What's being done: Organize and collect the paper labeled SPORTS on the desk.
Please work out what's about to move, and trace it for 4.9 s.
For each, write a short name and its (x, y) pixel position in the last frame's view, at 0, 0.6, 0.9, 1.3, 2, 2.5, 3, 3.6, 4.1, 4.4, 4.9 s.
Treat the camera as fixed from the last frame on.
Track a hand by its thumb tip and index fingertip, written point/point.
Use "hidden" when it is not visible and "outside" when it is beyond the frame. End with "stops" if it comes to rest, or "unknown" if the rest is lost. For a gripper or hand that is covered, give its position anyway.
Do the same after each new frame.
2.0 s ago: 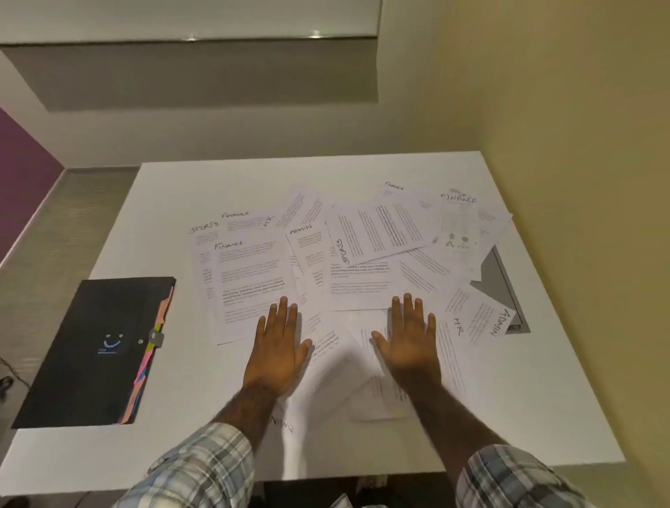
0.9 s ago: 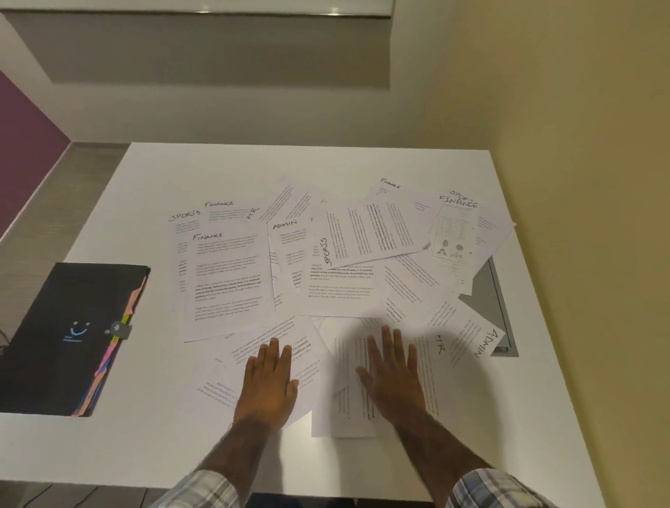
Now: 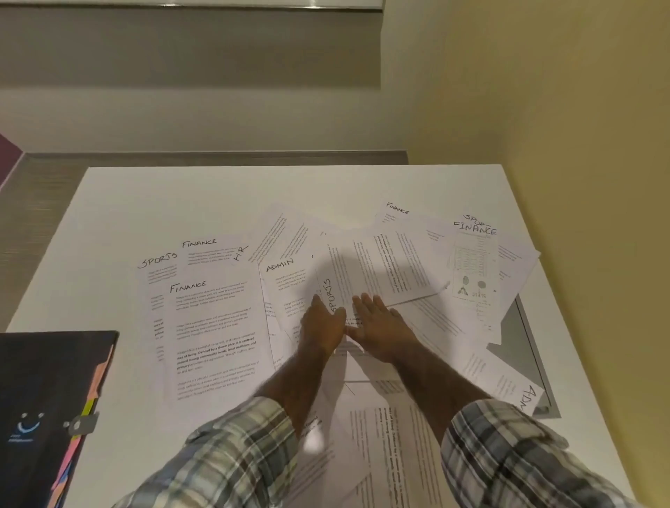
white sheet labeled SPORTS: (377, 270) (380, 267) (380, 288) (362, 351) (358, 405) (359, 368) (350, 335) (345, 331) (363, 335) (376, 351) (373, 360)
white sheet labeled SPORTS: (510, 262) (510, 262) (510, 262) (510, 262) (510, 262) (510, 262) (510, 262) (499, 269) (515, 265) (519, 270) (617, 270)
left hand: (341, 307)/(328, 294) (330, 286)/(332, 293) (325, 305)/(330, 311) (277, 367)/(289, 353) (309, 428)/(320, 421) (336, 394)/(335, 375) (338, 348)/(324, 321) (329, 347)/(314, 334) (342, 346)/(337, 338) (350, 360)/(345, 346) (346, 367)/(344, 355)
right hand: (343, 324)/(357, 295) (351, 324)/(356, 308) (382, 324)/(407, 286) (398, 336)/(436, 289) (426, 391)/(435, 419) (478, 350)/(467, 370) (496, 287)/(518, 304) (506, 276)/(532, 274) (570, 263)/(560, 264) (564, 267)/(559, 271) outside

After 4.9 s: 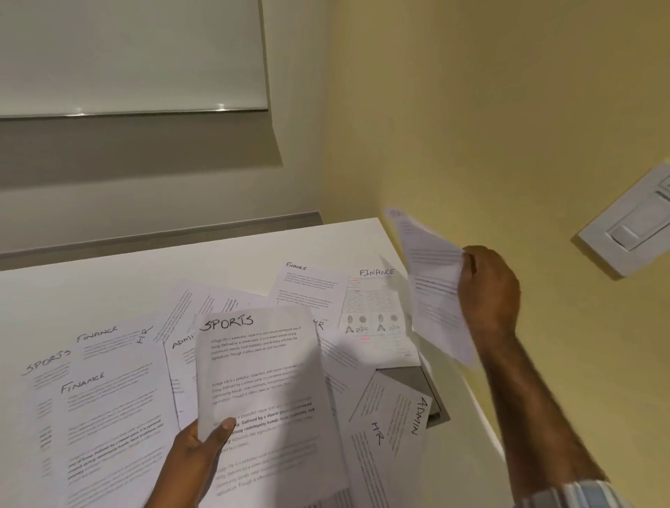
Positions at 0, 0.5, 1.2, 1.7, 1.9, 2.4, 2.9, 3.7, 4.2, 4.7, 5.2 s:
white sheet labeled SPORTS: (267, 408) (231, 434) hidden hidden hidden hidden hidden hidden hidden hidden hidden
white sheet labeled SPORTS: (431, 288) (324, 440) (274, 467) (280, 488) (296, 461) (243, 469) (216, 506) (155, 439) (174, 420) (96, 405) outside
white sheet labeled SPORTS: (42, 429) (42, 429) (42, 429) (42, 429) (42, 429) (42, 429) (42, 429) (52, 416) (36, 399) outside (111, 446)
left hand: (234, 420)/(234, 410) (230, 432)/(235, 411) (235, 480)/(239, 447) (234, 495)/(242, 483) (245, 505)/(255, 486) (175, 507)/(186, 486) outside (60, 448)/(19, 437) outside outside outside
right hand: (476, 258)/(470, 258) (372, 389)/(377, 408) (328, 438)/(319, 411) (329, 481)/(312, 477) (326, 472)/(331, 460) (307, 459)/(312, 475) (280, 451)/(274, 461) (222, 426)/(215, 431) (234, 418)/(229, 422) (172, 403)/(163, 416) (157, 426)/(160, 402)

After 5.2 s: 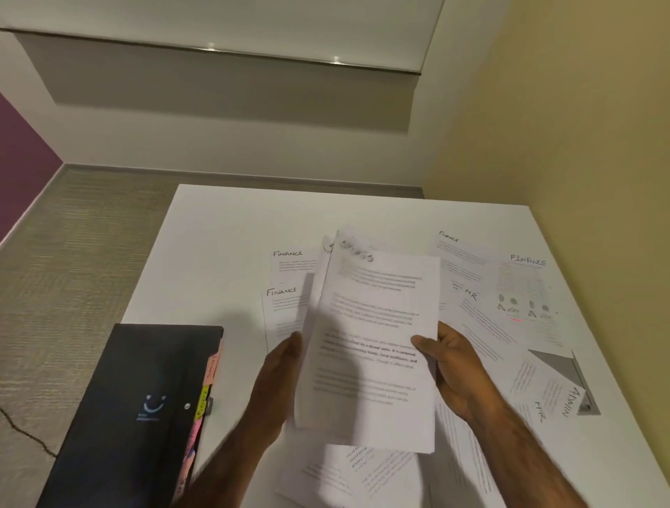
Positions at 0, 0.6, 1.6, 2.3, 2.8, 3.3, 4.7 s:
white sheet labeled SPORTS: (368, 346) (385, 385) (425, 370) (473, 400) (506, 379) (488, 360) (477, 364)
white sheet labeled SPORTS: hidden hidden hidden hidden hidden (339, 330) (297, 335)
white sheet labeled HR: (476, 440) (476, 440) (511, 464) (544, 462) stops
white text sheet labeled FINANCE: (288, 319) (288, 319) (288, 319) (288, 319) (308, 339) (266, 349) (345, 341)
left hand: (301, 332)/(326, 345) (342, 391)/(351, 372) (395, 379)/(388, 373) (439, 398)/(427, 387) (344, 392)/(310, 375) (320, 397)/(271, 403) (302, 374)/(294, 368)
right hand: (413, 341)/(407, 323) (409, 399)/(400, 382) (547, 475)/(584, 457) (525, 381)/(507, 392) (546, 381)/(559, 400) (526, 365)/(547, 383) (518, 363)/(532, 384)

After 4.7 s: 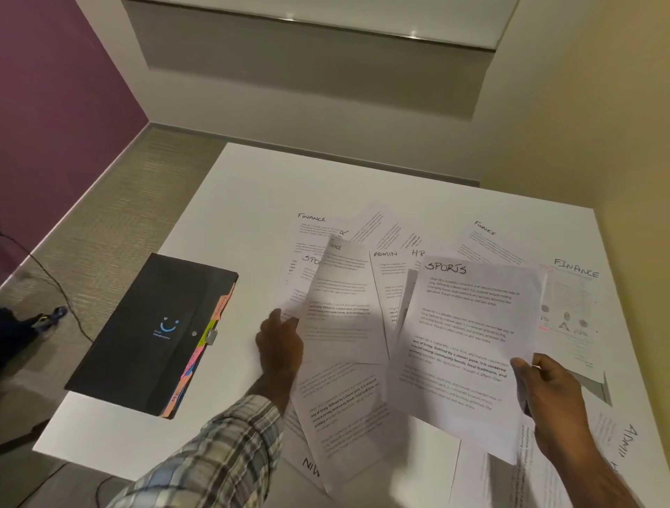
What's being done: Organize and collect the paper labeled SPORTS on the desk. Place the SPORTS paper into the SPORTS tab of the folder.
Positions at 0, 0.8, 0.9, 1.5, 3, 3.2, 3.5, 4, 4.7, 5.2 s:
white sheet labeled SPORTS: (466, 351) (471, 340) (477, 329) (483, 345) hidden hidden hidden hidden hidden hidden
white sheet labeled SPORTS: (300, 293) (308, 285) (298, 298) (372, 308) (441, 374) (437, 375) (427, 373) (385, 355) (266, 348) (256, 373)
left hand: (297, 330)/(292, 323) (276, 307)/(272, 312) (263, 297)/(266, 303) (311, 318)/(321, 316) (404, 373)/(406, 369) (402, 382)/(408, 370) (396, 374)/(401, 363) (343, 341)/(351, 332) (190, 340)/(157, 314) (199, 354)/(172, 314)
right hand: (515, 360)/(525, 384) (528, 355)/(527, 373) (532, 354)/(532, 377) (521, 358)/(513, 366) (484, 395)/(492, 412) (477, 396)/(478, 389) (476, 395)/(473, 394) (437, 371)/(438, 384) (301, 356)/(295, 362) (286, 390)/(281, 391)

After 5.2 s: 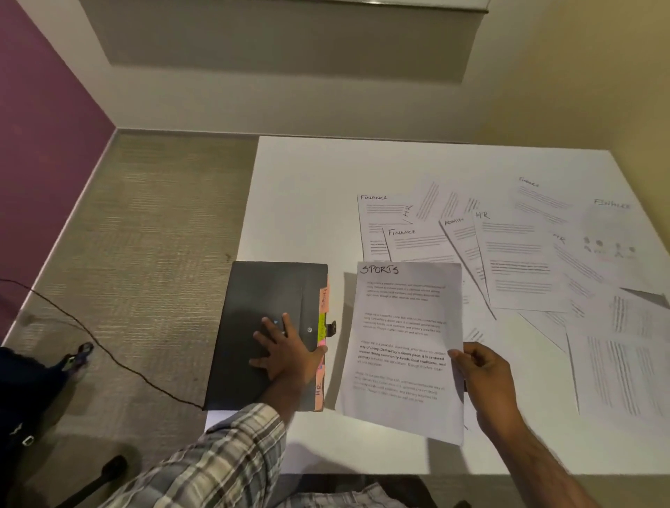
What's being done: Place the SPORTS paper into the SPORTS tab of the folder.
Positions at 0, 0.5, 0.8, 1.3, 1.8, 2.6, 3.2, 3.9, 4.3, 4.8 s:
white sheet labeled SPORTS: (404, 348) (393, 350) (389, 355) (373, 333) (355, 305) (316, 328) (306, 376) hidden hidden hidden
black folder with colored tabs: (270, 335) (271, 334) (270, 335) (271, 335) (269, 330) (276, 333) (277, 334) (273, 340) (273, 342) (302, 313)
left hand: (327, 346)/(284, 315) (329, 357)/(288, 316) (323, 355)/(290, 319) (303, 340)/(296, 354) (300, 337)/(296, 346) (303, 333)/(303, 327) (305, 335)/(305, 334) (320, 353)/(314, 353) (339, 331)/(327, 307) (467, 313)/(445, 278)
right hand: (455, 353)/(449, 355) (442, 360)/(436, 360) (439, 364)/(433, 365) (421, 345)/(415, 347) (401, 316)/(394, 316) (330, 323)/(328, 329) (306, 320)/(304, 332) (375, 358)/(378, 374) (460, 387)/(463, 401) (522, 343)/(530, 330)

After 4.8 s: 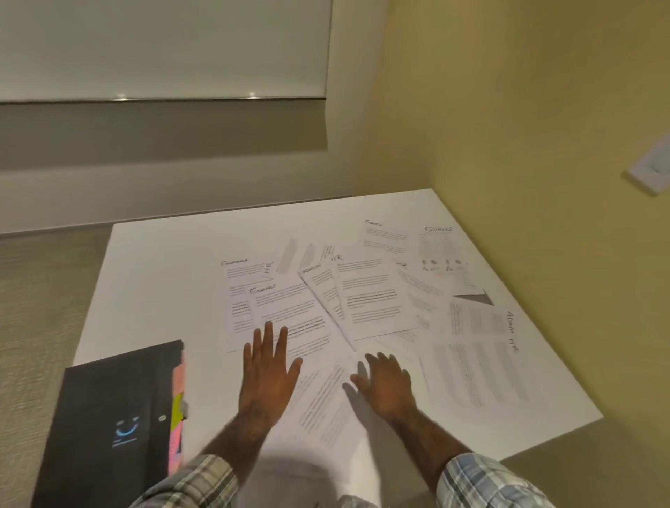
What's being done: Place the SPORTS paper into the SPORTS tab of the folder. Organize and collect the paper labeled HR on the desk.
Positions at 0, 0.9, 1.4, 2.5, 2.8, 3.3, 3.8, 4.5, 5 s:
white sheet labeled HR: (476, 375) (476, 375) (476, 380) (504, 344) (468, 328) (453, 313) (457, 311) (413, 292) (379, 303)
white sheet labeled HR: (372, 295) (372, 295) (372, 295) (372, 295) (372, 295) (372, 295) (371, 293) (362, 278) hidden
left hand: (296, 355)/(277, 326) (431, 375)/(413, 339) (447, 410)/(445, 372) (471, 358)/(446, 338) (444, 322)/(441, 333) (379, 306)/(365, 308) (361, 312)/(335, 287) (358, 303)/(369, 297) (336, 297)/(353, 300)
right hand: (346, 370)/(368, 354) (466, 373)/(481, 358) (517, 395)/(547, 388) (543, 343)/(540, 348) (509, 312)/(501, 303) (485, 318)/(477, 302) (489, 314)/(494, 305) (447, 277)/(440, 275) (412, 288)/(401, 275)

